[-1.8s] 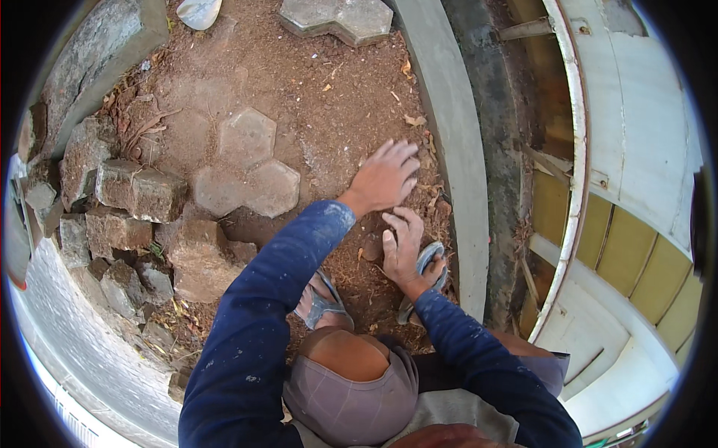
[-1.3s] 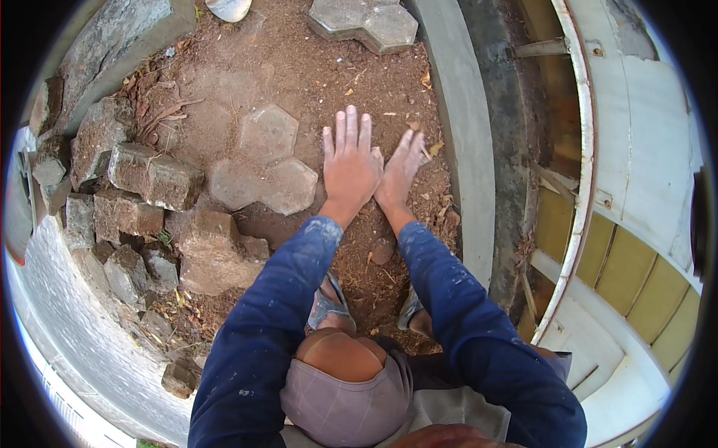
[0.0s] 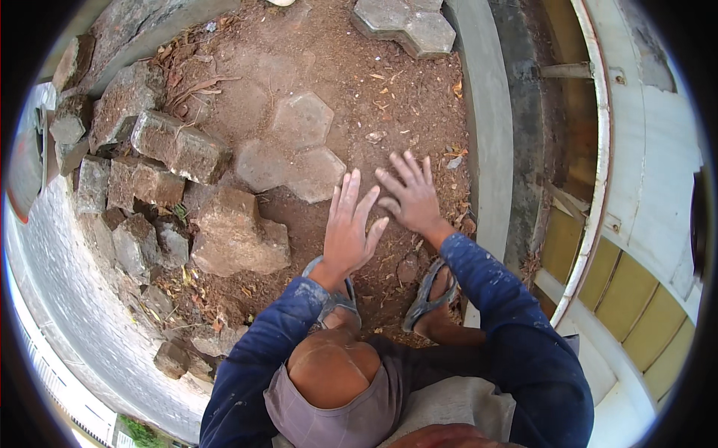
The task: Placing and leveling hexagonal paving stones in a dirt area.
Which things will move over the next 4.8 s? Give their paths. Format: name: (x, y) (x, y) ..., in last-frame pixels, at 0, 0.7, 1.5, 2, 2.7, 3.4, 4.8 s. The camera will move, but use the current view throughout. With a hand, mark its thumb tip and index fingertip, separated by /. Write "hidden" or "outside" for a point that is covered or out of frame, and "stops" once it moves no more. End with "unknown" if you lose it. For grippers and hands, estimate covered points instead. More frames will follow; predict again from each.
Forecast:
tan three-lobed paving stone: (238, 233) (238, 233) (240, 230) (374, 183) (419, 88) stops
left hand: (386, 221)/(375, 187) (393, 315)/(398, 284) (239, 268)/(223, 223) (327, 223)/(370, 148) (370, 100)/(384, 37) (375, 137)/(381, 93) (285, 203)/(251, 176)
right hand: (379, 198)/(378, 165) (424, 331)/(404, 322) (264, 261)/(274, 204) (383, 206)/(385, 180) (370, 135)/(432, 104) (380, 126)/(424, 98) (367, 233)/(369, 198)

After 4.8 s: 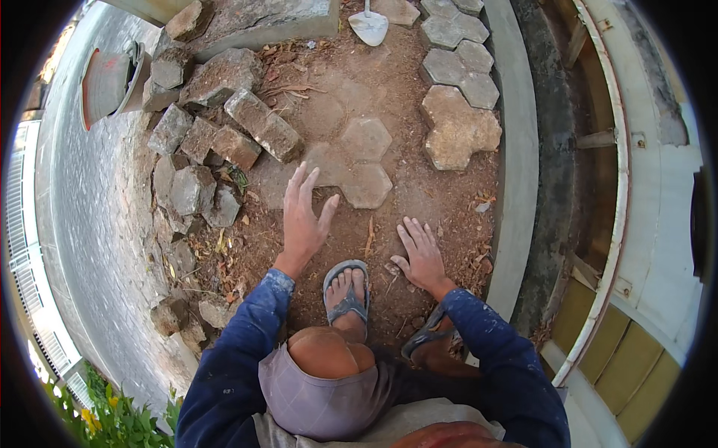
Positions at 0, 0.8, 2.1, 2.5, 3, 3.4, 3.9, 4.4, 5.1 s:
grey double-hexagon paving stone: (193, 192) (193, 192) (193, 192) (192, 191) (201, 209) (350, 105) (410, 87) (405, 95) (403, 108)
left hand: (335, 199)/(315, 168) (457, 158)/(429, 126) (208, 205)/(179, 164) (190, 165)/(164, 179) (189, 212)/(183, 200) (378, 134)/(325, 80) (432, 119)/(403, 79) (408, 135)/(369, 92) (354, 181)/(339, 158)
right hand: (395, 253)/(403, 222) (433, 161)/(453, 132) (404, 295)/(398, 260) (372, 338)/(361, 306) (404, 268)/(410, 238) (401, 258)/(410, 228) (401, 258)/(409, 230) (400, 249)/(415, 220) (392, 122)/(422, 69)

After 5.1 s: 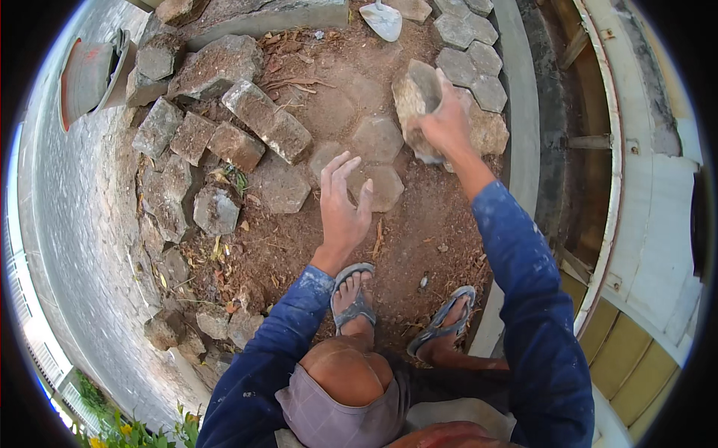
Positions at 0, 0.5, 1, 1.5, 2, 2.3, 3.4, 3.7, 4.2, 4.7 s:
grey double-hexagon paving stone: (420, 109) (424, 275) (430, 275) stops
metal trowel with wooden handle: (381, 20) (381, 20) (381, 20) (378, 16) (462, 24) (442, 51) (434, 48) (437, 77) (439, 81) (427, 99)
left hand: (372, 185)/(356, 160) (375, 142)/(363, 117) (376, 144)/(359, 120) (378, 146)/(362, 119) (374, 143)/(357, 117) (379, 140)/(361, 115) unknown
right hand: (408, 123)/(441, 69) (425, 301)/(416, 257) outside (414, 4)/outside (499, 55)/(496, 48) (464, 79)/(465, 79) (469, 74)/(472, 74) (482, 88)/(482, 85) (481, 97)/(483, 91) (471, 126)/(473, 117)

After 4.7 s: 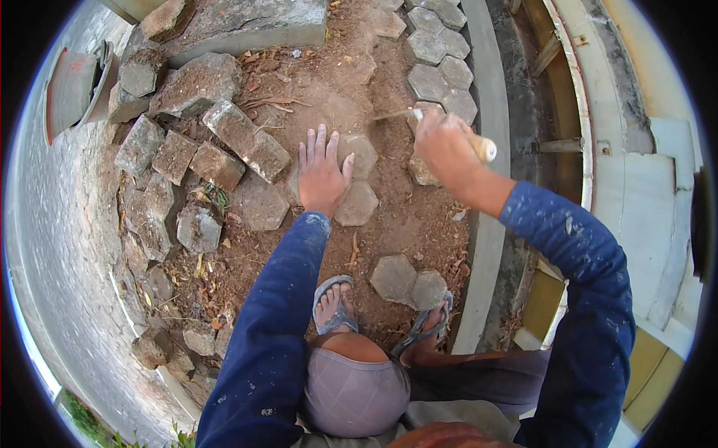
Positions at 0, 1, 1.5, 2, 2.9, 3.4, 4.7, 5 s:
metal trowel with wooden handle: (399, 114) (406, 126) (410, 101) (417, 84) (457, 263) (467, 297) (441, 348) (441, 348)
right hand: (441, 139)/(443, 131) (455, 151)/(452, 146) (449, 136)/(450, 128) (456, 125)/(452, 117) (484, 308)/(487, 296) (470, 346)/(475, 342) (440, 322)/(434, 285) (421, 318)/(401, 285)

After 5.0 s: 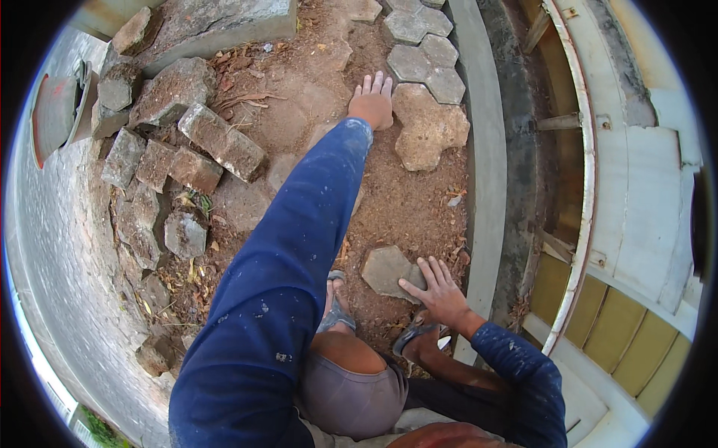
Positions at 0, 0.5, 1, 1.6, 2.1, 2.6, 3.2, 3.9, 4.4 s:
grey double-hexagon paving stone: (397, 273) (406, 286) (447, 250) (397, 118) (383, 103) (381, 88) (383, 86) (380, 86) (382, 101)
left hand: (388, 105)/(384, 77) (404, 215)/(391, 181) (407, 196)/(386, 163) (387, 255)/(382, 231) (321, 191)/(314, 168) stops
right hand: (423, 312)/(399, 279) (419, 330)/(415, 281) (442, 301)/(470, 242) (367, 156)/(407, 110) (356, 147)/(382, 103) (355, 123)/(384, 82) (356, 118)/(392, 79) (352, 118)/(385, 80) (358, 141)/(396, 97)

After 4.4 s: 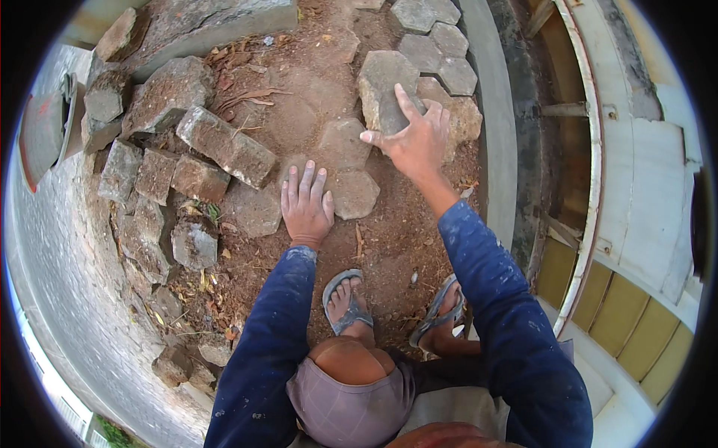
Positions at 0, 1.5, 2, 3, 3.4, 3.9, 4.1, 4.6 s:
grey double-hexagon paving stone: (388, 94) (438, 70) (377, 40) (398, 62) (389, 56) (383, 40) (372, 47) (374, 36)
right hand: (364, 136)/(401, 88) (409, 102)/(447, 65) (352, 64)/(392, 30) (419, 55)/(448, 15) (365, 59)/(422, 22) (365, 30)/(416, 5) (349, 47)/(398, 19) (348, 60)/(385, 21)

